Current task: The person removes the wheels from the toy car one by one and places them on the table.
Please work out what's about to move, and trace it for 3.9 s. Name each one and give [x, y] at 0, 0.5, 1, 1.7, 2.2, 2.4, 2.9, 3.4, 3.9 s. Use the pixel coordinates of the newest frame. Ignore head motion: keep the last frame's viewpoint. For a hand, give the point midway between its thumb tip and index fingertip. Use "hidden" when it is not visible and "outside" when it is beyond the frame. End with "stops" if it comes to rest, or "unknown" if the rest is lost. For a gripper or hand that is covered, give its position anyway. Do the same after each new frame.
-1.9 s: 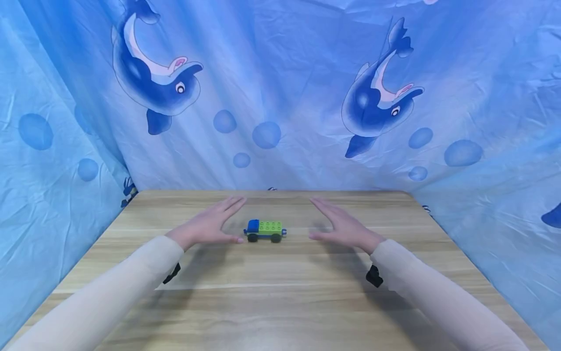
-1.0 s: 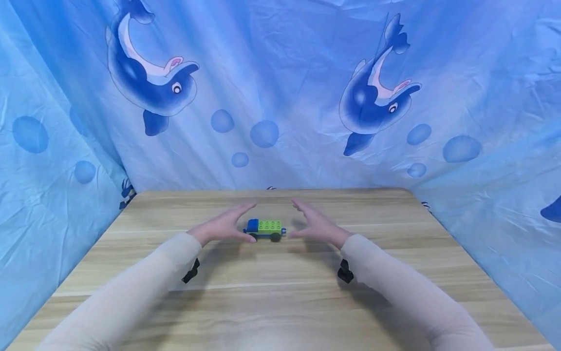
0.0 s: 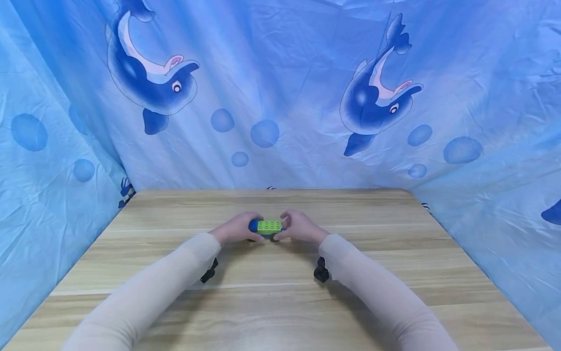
green and blue toy car: [266, 228] [269, 227] [271, 219] [270, 209] stops
small black toy wheel: [273, 239] [275, 238] [278, 231] [280, 218] [279, 214] [279, 213] [277, 205] stops
left hand: [258, 229] [258, 233] [264, 223] [269, 211] stops
right hand: [272, 228] [271, 231] [273, 225] [273, 210] [271, 206] [271, 205] [275, 207] [271, 213] [271, 215]

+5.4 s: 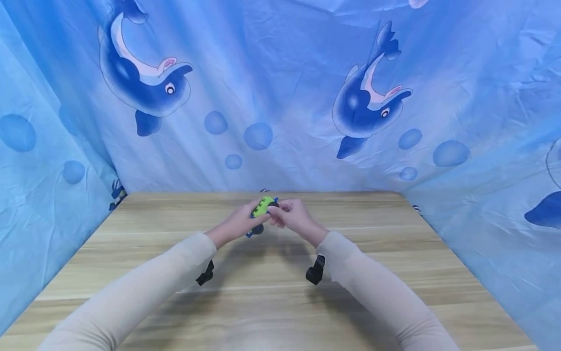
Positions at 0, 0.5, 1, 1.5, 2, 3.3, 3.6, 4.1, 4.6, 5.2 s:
small black toy wheel: [273, 206] [273, 205] [274, 205] [277, 203] [279, 201] [287, 211] stops
left hand: [265, 207] [264, 205] [261, 206] [256, 209] [253, 209] [259, 210] [260, 210] [260, 208] [259, 206] [262, 203]
right hand: [263, 214] [265, 215] [269, 208] [273, 203] [277, 201] [290, 208] [290, 209] [288, 210] [283, 212] [262, 219]

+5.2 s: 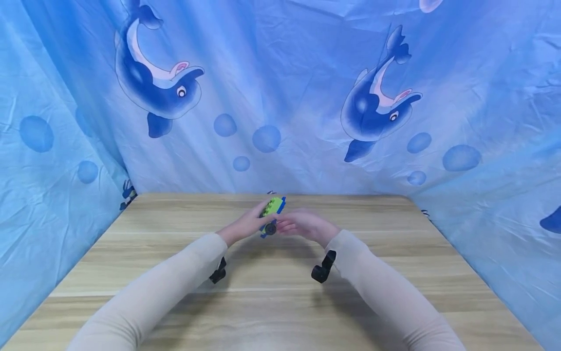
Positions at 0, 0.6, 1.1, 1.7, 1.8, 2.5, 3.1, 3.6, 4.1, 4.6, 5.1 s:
small black toy wheel: [270, 228] [272, 227] [271, 223] [270, 222] [270, 222] [281, 208] [294, 200] [301, 202] [310, 212] stops
right hand: [270, 221] [264, 229] [265, 232] [265, 232] [265, 232] [277, 210] [291, 201] [299, 204] [310, 211] stops

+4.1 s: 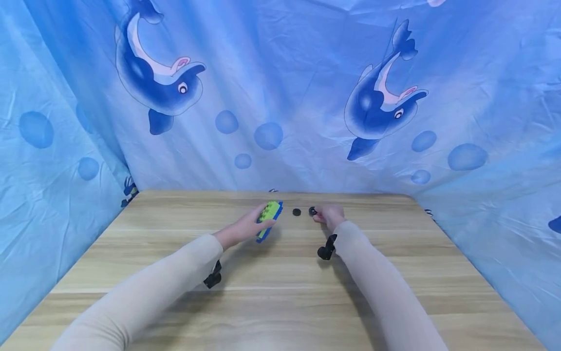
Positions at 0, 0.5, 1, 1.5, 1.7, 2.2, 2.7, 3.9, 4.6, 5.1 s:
green and blue toy car: [269, 214] [269, 215] [270, 216] [275, 218] [274, 217] [276, 217] [278, 219] [278, 211] [283, 200] [281, 201]
small black toy wheel: hidden hidden hidden hidden hidden hidden hidden [270, 202] [276, 189] [275, 189]
left hand: [266, 211] [267, 211] [268, 213] [271, 218] [271, 219] [273, 220] [275, 222] [271, 210] [276, 204] [272, 203]
right hand: [312, 210] [316, 211] [316, 209] [307, 207] [302, 203] [289, 205] [280, 217] [278, 213] [280, 204] [277, 210]

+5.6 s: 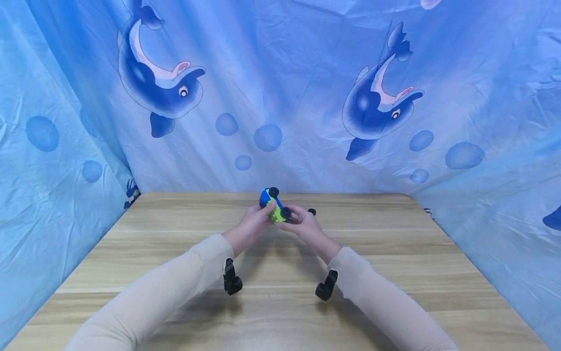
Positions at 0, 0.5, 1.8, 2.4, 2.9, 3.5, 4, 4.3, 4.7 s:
green and blue toy car: [275, 207] [272, 209] [276, 212] [275, 215] [275, 214] [273, 216] [273, 216] [273, 218] [270, 221]
small black toy wheel: [273, 192] [276, 196] [288, 209] [289, 213] [288, 214] [286, 216] [300, 208] [311, 204] [320, 204]
small black toy wheel: [286, 213] [281, 220] [271, 232] [271, 236] [271, 234] [270, 237] [268, 237] [266, 240] [264, 240]
left hand: [270, 204] [270, 207] [276, 215] [276, 217] [277, 219] [274, 217] [275, 220] [272, 222] [268, 225]
right hand: [273, 216] [273, 219] [281, 214] [279, 221] [278, 219] [277, 224] [292, 215] [302, 211] [313, 209]

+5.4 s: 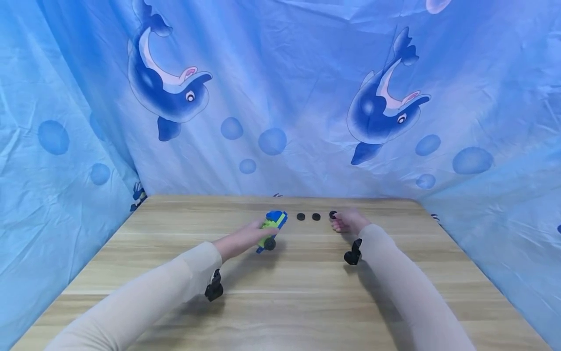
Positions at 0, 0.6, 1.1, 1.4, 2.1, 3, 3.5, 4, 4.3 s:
green and blue toy car: [273, 225] [273, 222] [273, 225] [274, 225] [277, 219] [284, 215] [283, 215] [281, 215] [278, 217]
small black toy wheel: [269, 244] [268, 240] [268, 243] [271, 242] [277, 237] [283, 232] [281, 233] stops
left hand: [269, 226] [270, 224] [270, 226] [273, 227] [275, 222] [285, 221] [284, 223] [280, 224] [279, 225]
right hand: [328, 219] [330, 220] [332, 222] [332, 222] [308, 224] [273, 245] stops

